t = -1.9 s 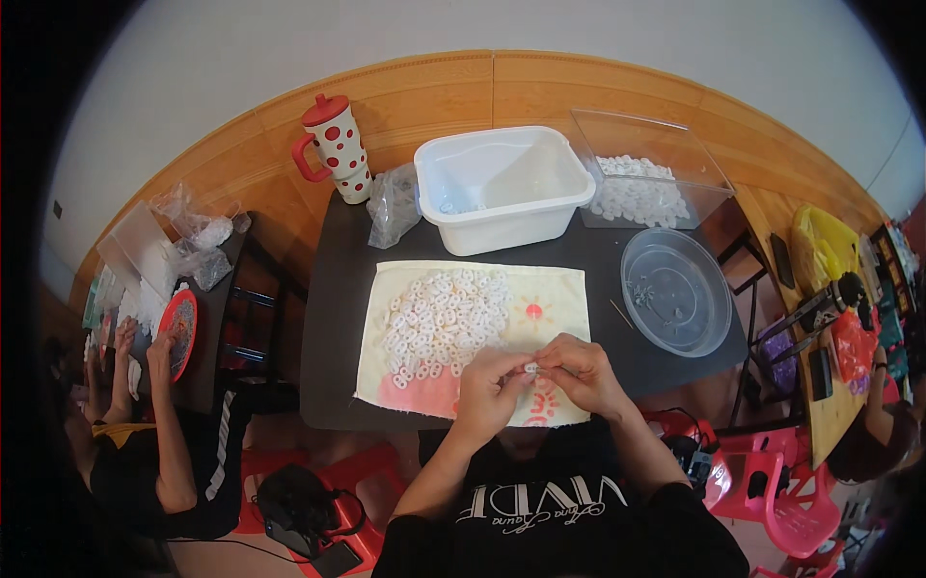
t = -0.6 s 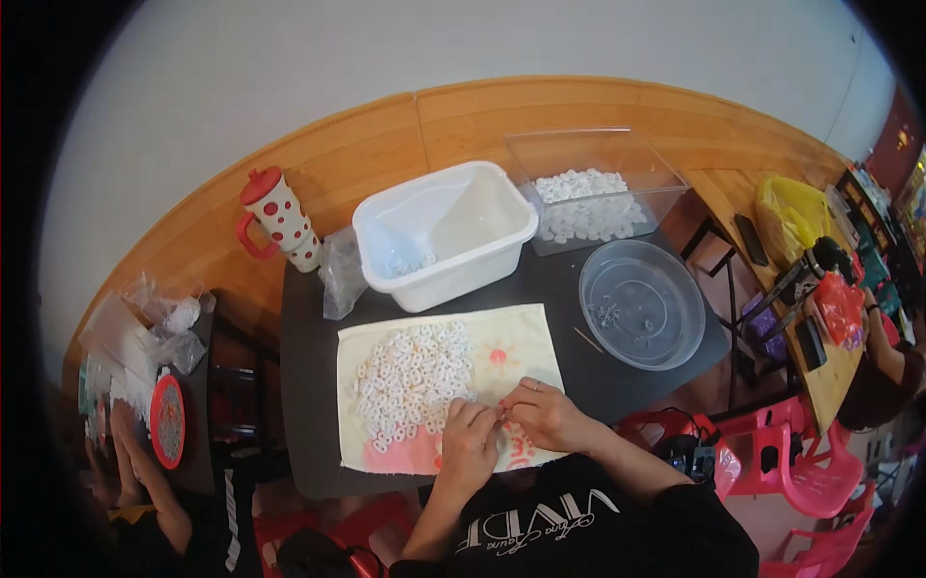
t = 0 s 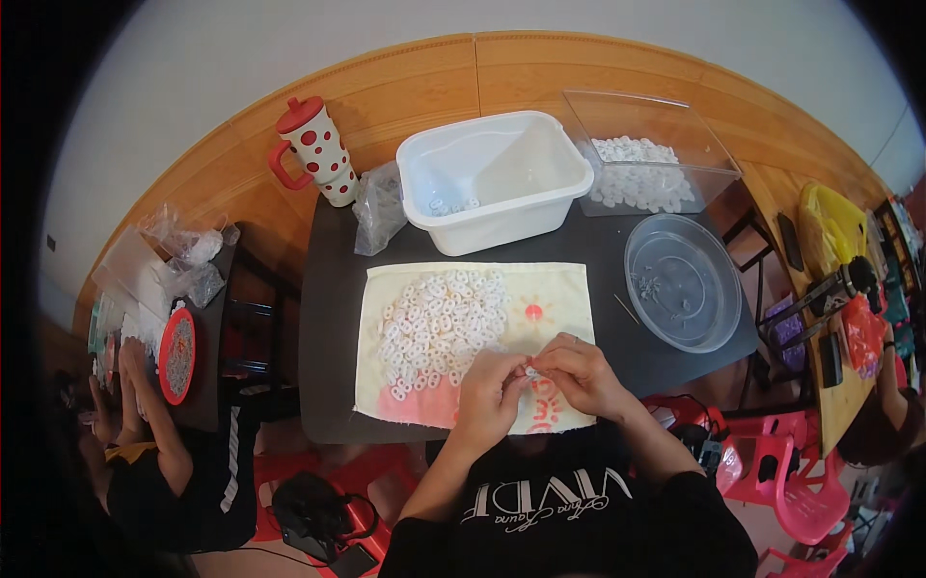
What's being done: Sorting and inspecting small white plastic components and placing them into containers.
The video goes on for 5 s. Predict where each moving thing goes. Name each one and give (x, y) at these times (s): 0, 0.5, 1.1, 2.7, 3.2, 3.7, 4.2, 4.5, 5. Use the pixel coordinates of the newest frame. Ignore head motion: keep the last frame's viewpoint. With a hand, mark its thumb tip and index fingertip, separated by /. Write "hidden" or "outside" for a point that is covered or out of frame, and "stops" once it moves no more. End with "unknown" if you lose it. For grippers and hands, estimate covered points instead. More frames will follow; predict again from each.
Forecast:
left hand: (523, 380)/(526, 361) (519, 381)/(527, 362) (516, 387)/(524, 380) (528, 392)/(535, 378) (534, 391)/(537, 377) (505, 368)/(505, 360) (494, 367)/(492, 354) (499, 371)/(495, 357) (519, 381)/(521, 366)
right hand: (547, 372)/(540, 368) (548, 377)/(536, 370) (544, 393)/(537, 384) (519, 305)/(501, 294) (540, 325)/(534, 307) (527, 343)/(525, 331) (526, 338)/(525, 328) (538, 356)/(538, 347) (670, 289)/(667, 282)

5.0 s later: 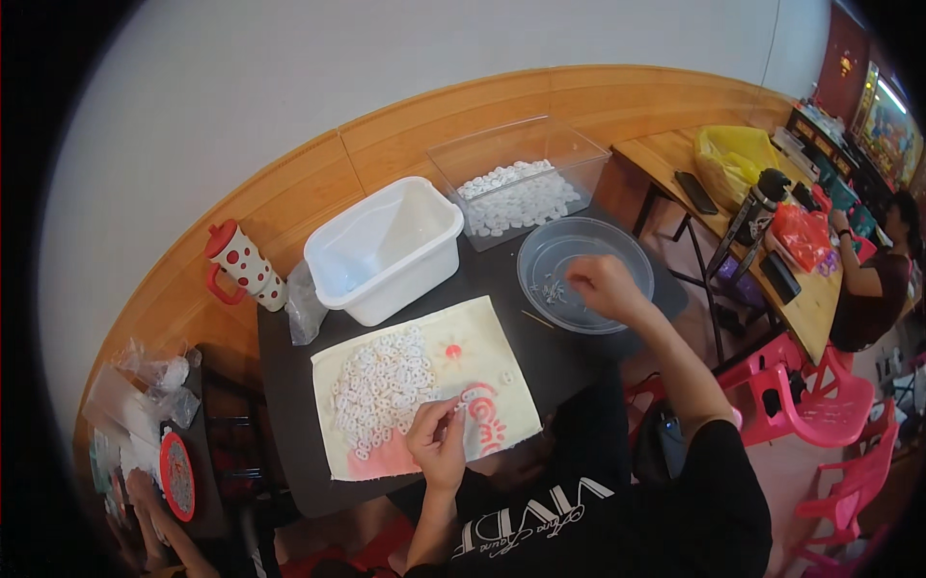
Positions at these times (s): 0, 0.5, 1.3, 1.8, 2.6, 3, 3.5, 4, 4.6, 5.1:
small white plastic component: hidden hidden hidden hidden hidden hidden hidden hidden (478, 382) (461, 394)
right hand: (570, 288)/(565, 283) (557, 298)/(549, 292) (490, 360)/(478, 354) (501, 376)/(498, 376) (473, 400)/(468, 396) (474, 399)/(467, 396) (481, 408)/(466, 408) (489, 377)/(481, 369) (482, 392)/(475, 387) (472, 393)/(467, 390)

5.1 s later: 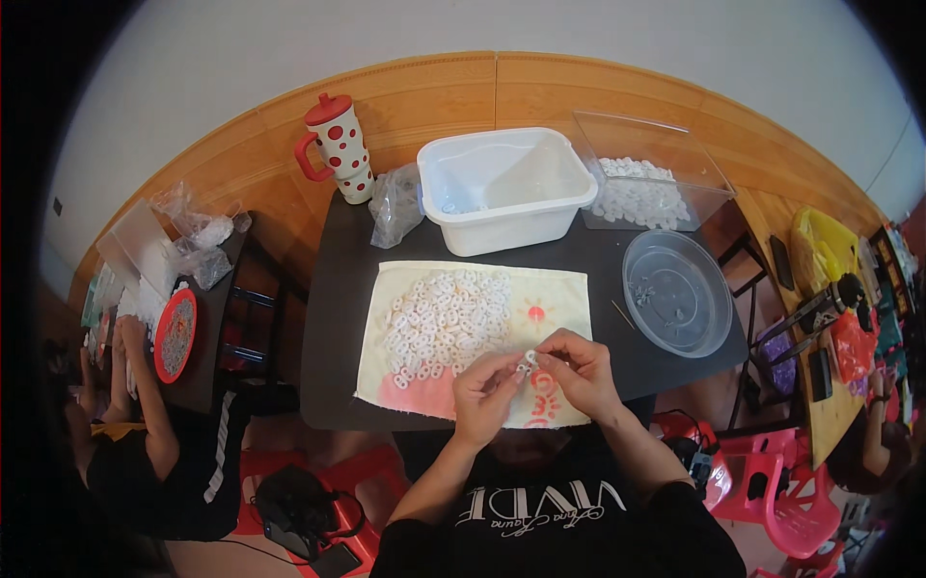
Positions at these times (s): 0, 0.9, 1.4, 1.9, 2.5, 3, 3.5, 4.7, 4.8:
left hand: (521, 377)/(521, 356) (522, 379)/(526, 361) (520, 385)/(524, 376) (514, 383)/(520, 377) (519, 388)/(531, 371) (526, 391)/(536, 375) (517, 380)/(523, 369) (539, 378)/(543, 364) (540, 383)/(547, 367)
right hand: (541, 360)/(538, 355) (544, 373)/(539, 365) (545, 387)/(538, 377) (541, 390)/(536, 384) (596, 227)/(596, 223) (513, 327)/(510, 315) (518, 331)/(519, 321) (665, 325)/(660, 322) (666, 317)/(660, 313)

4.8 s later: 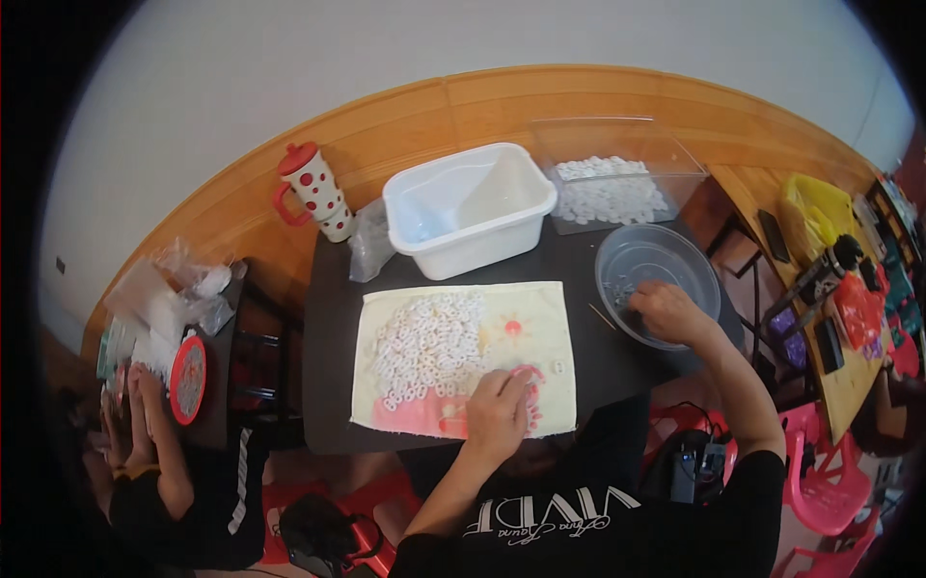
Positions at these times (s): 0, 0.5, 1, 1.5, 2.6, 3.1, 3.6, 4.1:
left hand: (523, 393)/(527, 377) (505, 389)/(507, 377) (477, 356)/(479, 349) (500, 373)/(501, 369) stops
right hand: (648, 311)/(641, 307) (537, 345)/(525, 335) (538, 341)/(532, 336) (514, 358)/(511, 359) (509, 369)/(505, 369) (511, 365)/(510, 368) (517, 362)/(510, 360) (516, 361)/(506, 359)

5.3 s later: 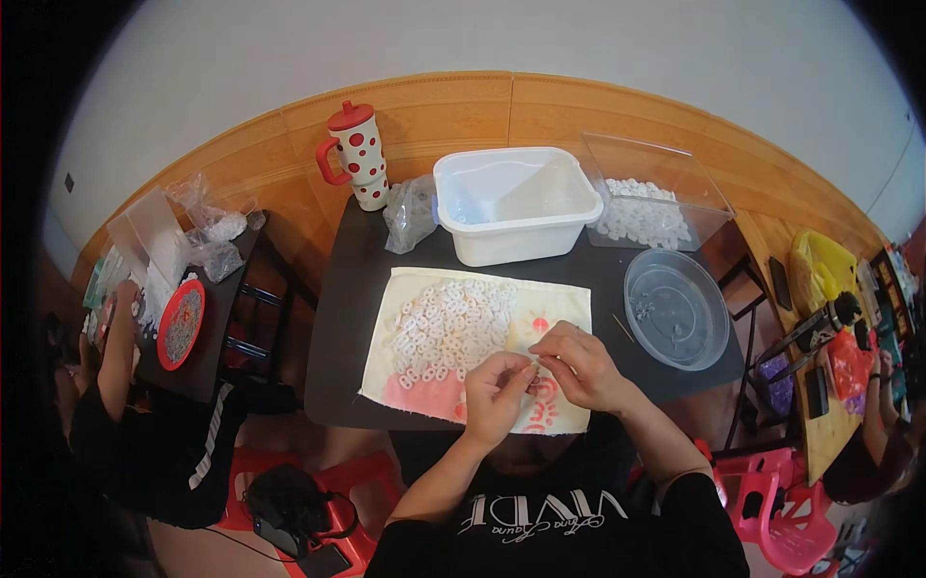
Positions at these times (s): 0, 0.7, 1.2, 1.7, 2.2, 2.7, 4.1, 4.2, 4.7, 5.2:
small white plastic component: (533, 380) (533, 380) (533, 380) (532, 363) (530, 345) (528, 353) hidden hidden hidden hidden
left hand: (531, 368)/(532, 367) (525, 362)/(527, 358) (519, 357)/(521, 335) (515, 360)/(516, 335) (524, 367)/(525, 336) (523, 365)/(525, 340) (512, 382)/(521, 371) (512, 383)/(521, 373) (512, 389)/(521, 382) (510, 379)/(522, 366)
right hand: (546, 361)/(539, 351) (546, 365)/(547, 342) (553, 359)/(549, 342) (543, 383)/(540, 374) (539, 347)/(534, 341) (536, 357)/(530, 351) (538, 392)/(537, 384) (537, 393)/(537, 385) (539, 399)/(535, 389) (543, 378)/(540, 370)

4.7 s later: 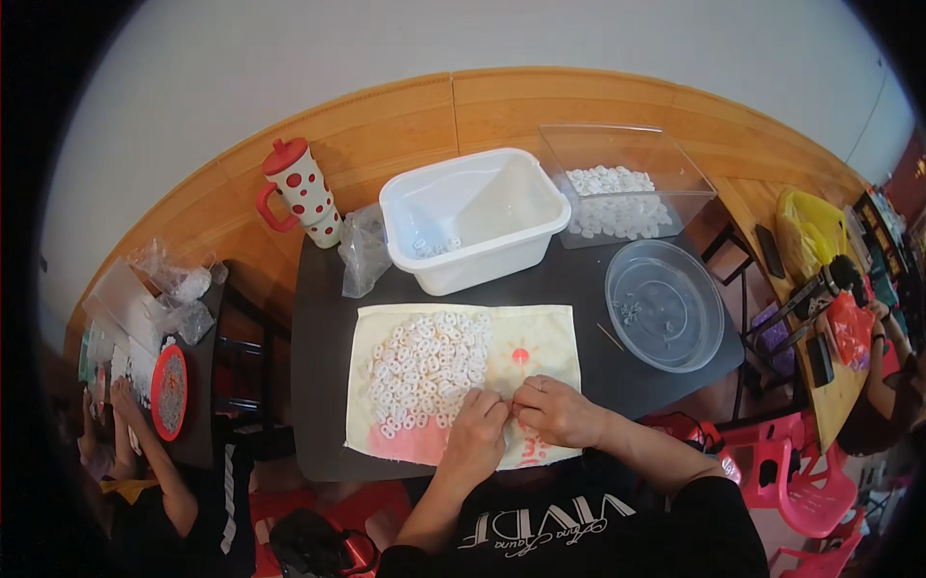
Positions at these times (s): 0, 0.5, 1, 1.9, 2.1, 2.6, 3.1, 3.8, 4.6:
left hand: (501, 417)/(508, 410) (496, 407)/(507, 393) (520, 416)/(528, 388) (528, 414)/(540, 396) (528, 415)/(537, 399) (532, 414)/(540, 399) (533, 412)/(540, 398) (514, 399)/(512, 385) (520, 396)/(519, 383)
right hand: (530, 424)/(524, 415) (530, 403)/(526, 396) (586, 239)/(579, 233) (518, 344)/(509, 341) (521, 333)/(511, 328) (488, 299)/(484, 295) (524, 325)/(517, 319) (526, 386)/(523, 384) (537, 392)/(533, 386)

